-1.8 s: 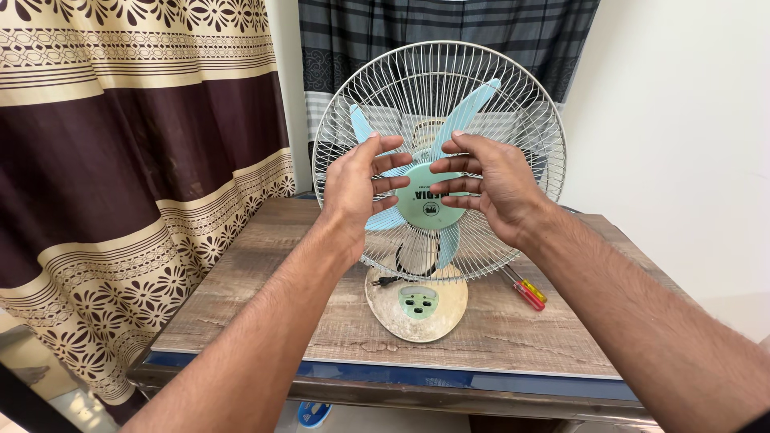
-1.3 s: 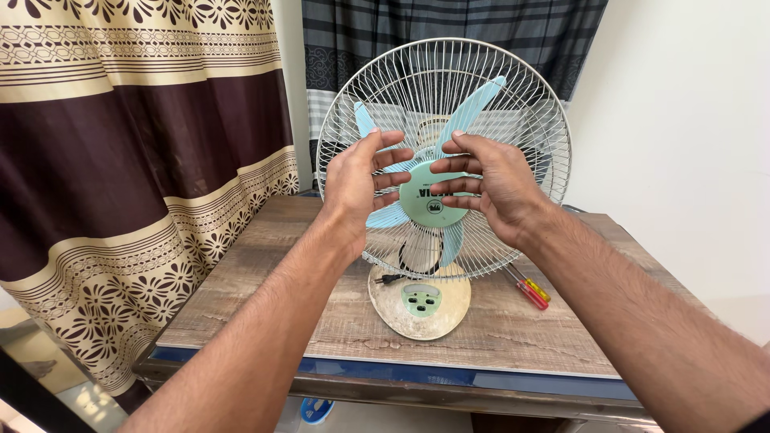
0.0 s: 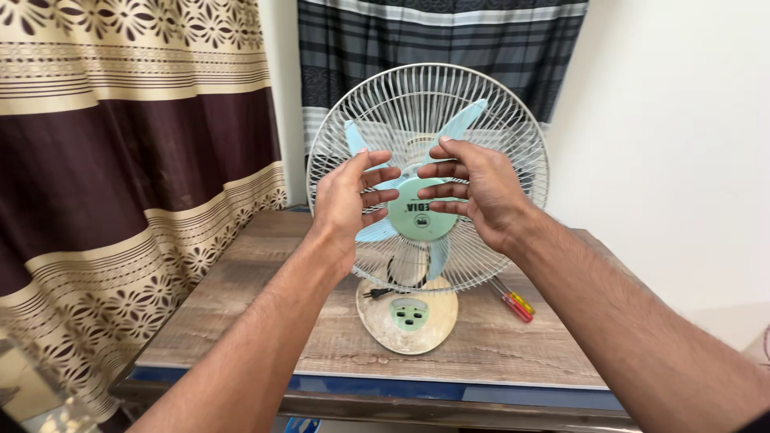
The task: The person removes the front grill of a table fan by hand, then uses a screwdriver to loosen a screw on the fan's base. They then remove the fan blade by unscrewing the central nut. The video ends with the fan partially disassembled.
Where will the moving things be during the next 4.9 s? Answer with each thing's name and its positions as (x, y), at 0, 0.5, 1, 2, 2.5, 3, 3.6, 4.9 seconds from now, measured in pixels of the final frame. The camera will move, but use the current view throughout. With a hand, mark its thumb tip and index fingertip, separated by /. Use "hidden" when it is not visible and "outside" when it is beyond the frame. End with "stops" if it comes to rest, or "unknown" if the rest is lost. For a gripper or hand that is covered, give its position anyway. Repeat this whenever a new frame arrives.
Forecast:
left hand: (360, 153)/(388, 158) (398, 144)/(424, 150) (417, 160)/(415, 159) (404, 235)/(347, 214) (384, 214)/(315, 191) (392, 204)/(325, 173) (391, 205)/(330, 172) (390, 197)/(366, 193)
right hand: (445, 141)/(430, 158) (506, 138)/(487, 153) (512, 143)/(492, 158) (556, 201)/(556, 205) (533, 197)/(569, 173) (500, 201)/(524, 183) (499, 205)/(525, 192) (548, 160)/(507, 179)

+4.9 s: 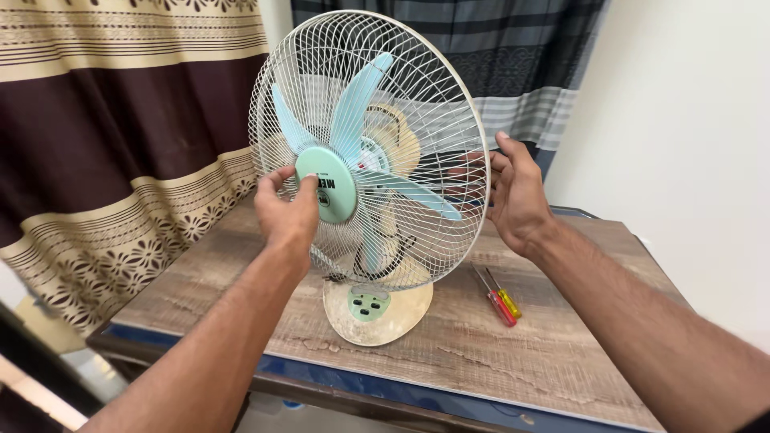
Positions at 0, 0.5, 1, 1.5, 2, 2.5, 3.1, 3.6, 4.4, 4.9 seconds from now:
cream table fan with blue blades: (367, 180) (364, 181) (365, 178) (364, 178) (368, 178) (363, 176) (358, 176) (358, 175) (352, 178) (351, 173)
left hand: (315, 176)/(293, 170) (339, 179)/(294, 163) (342, 175)/(301, 155) (319, 166)/(295, 147) (300, 156)/(298, 138) (289, 146)/(299, 130) (290, 138)/(307, 134) (293, 137)/(300, 137) (253, 145)/(276, 146) (297, 178)/(242, 142)
right hand: (503, 137)/(462, 160) (427, 127)/(413, 141) (409, 137)/(399, 139) (409, 146)/(404, 139) (405, 147)/(405, 137) (383, 148)/(386, 143) (374, 147)/(381, 145) (376, 150)/(382, 145) (397, 161)/(422, 143) (386, 169)/(410, 134)

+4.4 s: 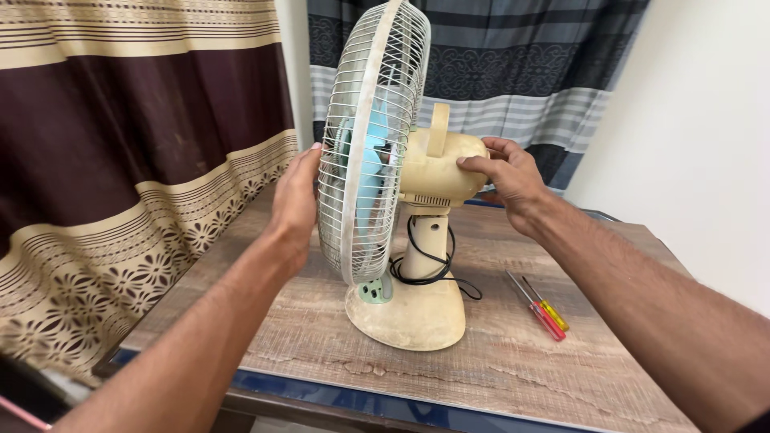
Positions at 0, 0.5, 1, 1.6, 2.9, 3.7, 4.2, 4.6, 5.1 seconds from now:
cream table fan with blue blades: (397, 180) (401, 176) (407, 178) (411, 179) (423, 178) (430, 182) (424, 182) (422, 179) (426, 174)
left hand: (313, 147)/(328, 147) (380, 187)/(301, 143) (372, 178)/(308, 141) (346, 159)/(292, 142) (313, 120)/(301, 138) (330, 117)/(317, 125) (323, 129)/(293, 128) (381, 166)/(348, 164) (451, 200)/(379, 156)
right hand: (461, 165)/(478, 144) (451, 173)/(464, 134) (451, 174)/(470, 139) (451, 176)/(485, 148) (485, 174)/(489, 173) (470, 198)/(472, 184) (503, 189)/(499, 182) (476, 206)/(466, 200) (436, 217)/(425, 205)

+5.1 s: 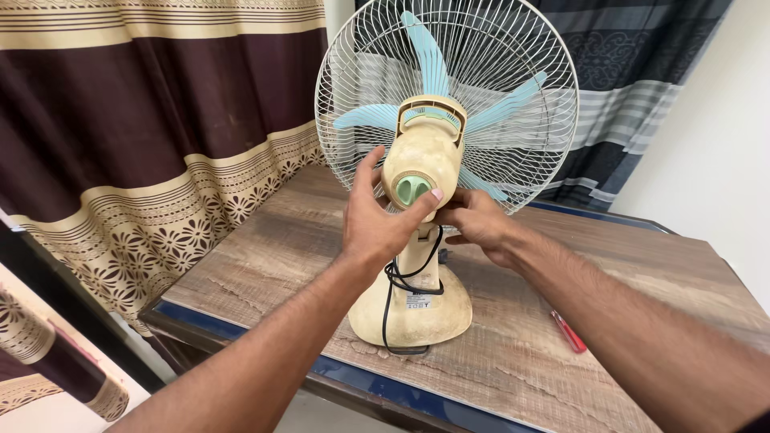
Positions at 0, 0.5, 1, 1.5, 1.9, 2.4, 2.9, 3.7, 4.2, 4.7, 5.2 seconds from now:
cream table fan with blue blades: (428, 171) (429, 170) (431, 169) (434, 167) (438, 172) (433, 169) (433, 170) (434, 169) (445, 171) (456, 171) (457, 175)
left hand: (437, 199)/(376, 149) (455, 191)/(380, 152) (444, 186)/(382, 151) (419, 179)/(377, 137) (407, 178)/(383, 140) (407, 179)/(381, 138) (410, 176)/(365, 139) (396, 172)/(352, 149) (397, 164)/(364, 154) (396, 151)/(373, 140) (401, 144)/(392, 147)
right hand: (432, 214)/(427, 202) (428, 220)/(426, 206) (426, 222)/(433, 207) (410, 244)/(426, 202) (392, 250)/(411, 203) (452, 263)/(452, 259) (569, 186)/(554, 184) (552, 137)/(506, 148) (568, 155)/(524, 164) (551, 172)/(529, 181) (511, 217)/(513, 204)

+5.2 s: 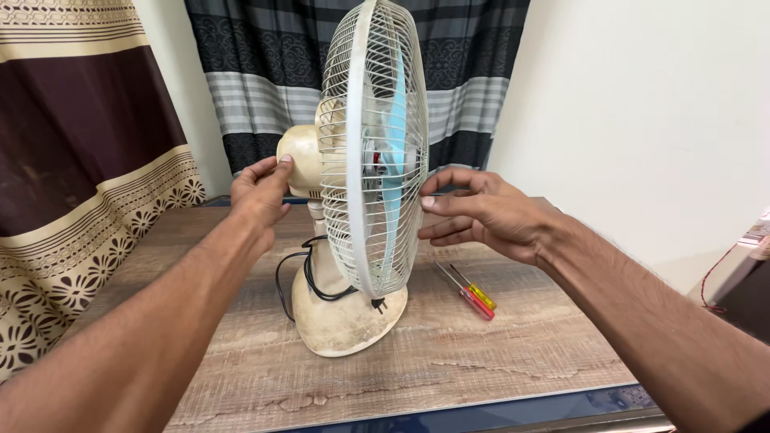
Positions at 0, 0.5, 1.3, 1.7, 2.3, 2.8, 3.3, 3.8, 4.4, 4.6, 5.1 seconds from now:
cream table fan with blue blades: (359, 180) (362, 182) (360, 189) (357, 190) (358, 191) (353, 193) (341, 196) (341, 201) stops
left hand: (290, 160)/(279, 165) (306, 153)/(320, 159) (228, 123)/(286, 152) (223, 213)/(208, 195) (215, 216)/(182, 210) (188, 196)/(177, 191) (162, 175)/(162, 172) (171, 171)/(180, 167) (171, 203)/(172, 201) (172, 204)/(170, 203) (168, 191)/(181, 191)
right hand: (428, 210)/(423, 197) (389, 231)/(379, 218) (458, 165)/(452, 177) (495, 119)/(489, 129) (494, 120)/(473, 138) (502, 134)/(481, 152) (518, 143)/(491, 169) (522, 156)/(492, 182) (517, 137)/(487, 149) (517, 141)/(488, 154) (519, 147)/(487, 168)

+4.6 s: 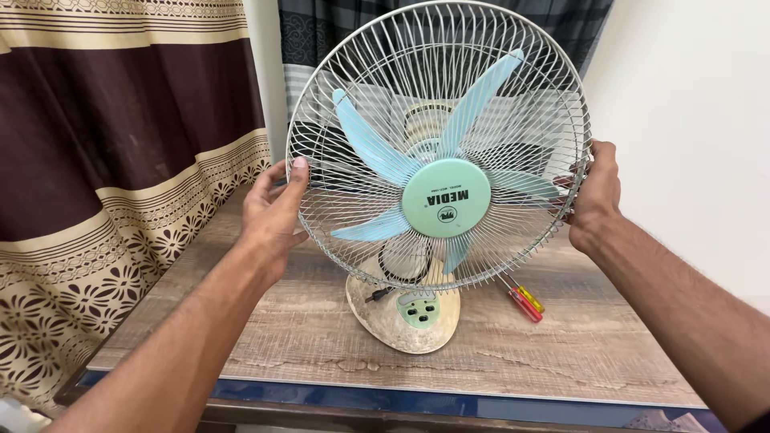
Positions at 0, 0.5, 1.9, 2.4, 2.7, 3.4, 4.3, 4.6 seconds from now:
left hand: (305, 163)/(288, 165) (299, 153)/(297, 156) (305, 145)/(295, 146) (297, 156)/(288, 146) (299, 159)/(285, 153) (296, 230)/(297, 215) (312, 250)/(300, 230) (294, 207)/(293, 208)
right hand: (599, 143)/(565, 154) (601, 148)/(564, 166) (595, 163)/(567, 175) (598, 163)/(578, 166) (601, 163)/(576, 166) (583, 200)/(554, 203) (570, 213)/(552, 215) (574, 212)/(548, 216)

